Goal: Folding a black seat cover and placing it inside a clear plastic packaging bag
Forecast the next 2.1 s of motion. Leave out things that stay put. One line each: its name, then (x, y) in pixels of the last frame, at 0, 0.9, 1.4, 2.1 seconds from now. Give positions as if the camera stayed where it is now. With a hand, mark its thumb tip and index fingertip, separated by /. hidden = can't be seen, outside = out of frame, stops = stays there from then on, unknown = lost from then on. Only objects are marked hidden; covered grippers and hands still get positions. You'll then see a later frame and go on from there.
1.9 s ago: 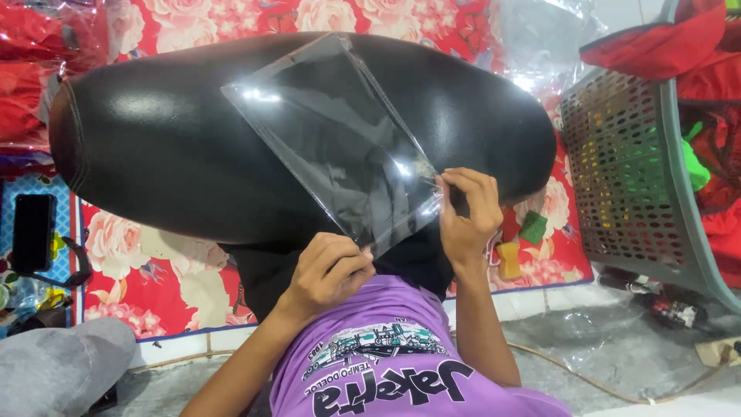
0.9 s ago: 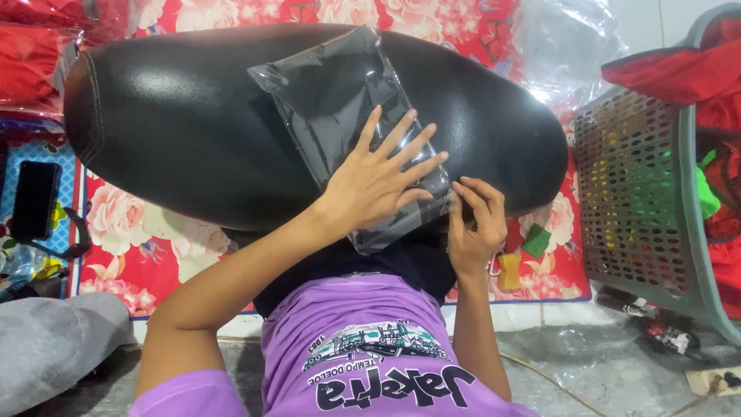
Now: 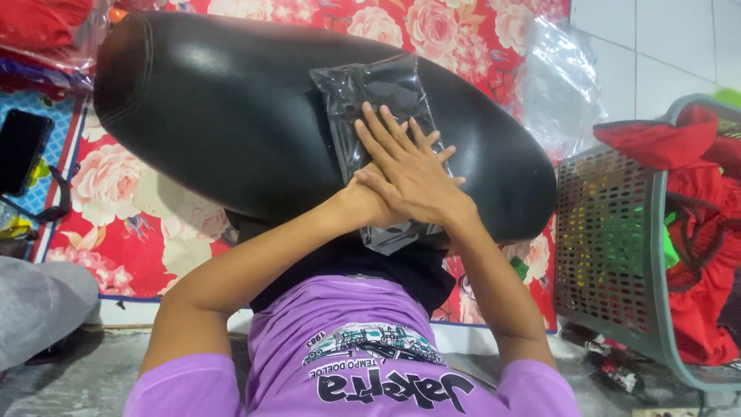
left hand: (436, 193)/(453, 157) (438, 205)/(449, 183) (375, 202)/(363, 207) (387, 222)/(364, 218)
right hand: (355, 173)/(355, 124) (353, 130)/(344, 80) (517, 105)/(504, 92) (523, 115)/(510, 115)

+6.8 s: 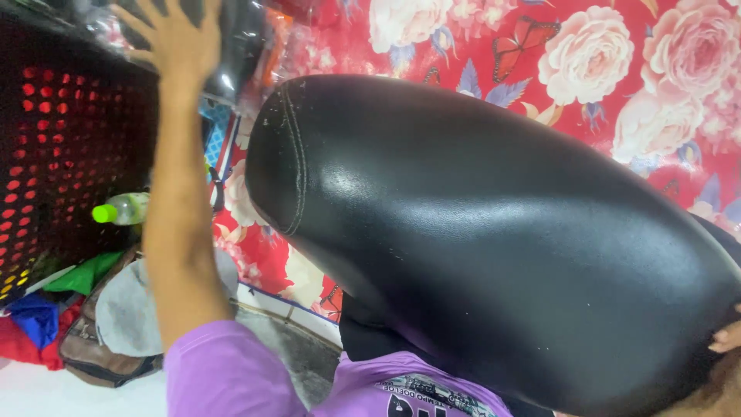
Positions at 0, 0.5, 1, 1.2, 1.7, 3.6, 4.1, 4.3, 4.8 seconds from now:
black seat cover in clear plastic bag: (191, 35) (181, 38) (173, 19) (167, 9) (263, 43) hidden hidden hidden hidden
left hand: outside (225, 8)/outside outside outside outside unknown

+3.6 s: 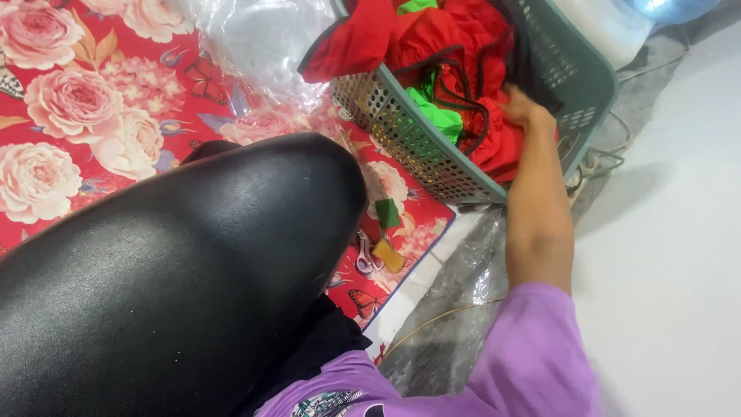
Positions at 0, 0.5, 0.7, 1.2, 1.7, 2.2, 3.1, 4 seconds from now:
loose black seat cover: (523, 58) (526, 63) (533, 74) (569, 57) (529, 34) (532, 50) stops
red seat cover with black trim: (423, 41) (423, 41) (423, 41) (423, 41) (423, 41) (440, 46) (509, 47) (341, 135)
right hand: (490, 99)/(508, 82) (494, 84)/(521, 79) (529, 51)/(562, 28) (633, 13)/(624, 10) (553, 47)/(583, 39) (476, 88)/(497, 78) outside (394, 141)/(351, 42)

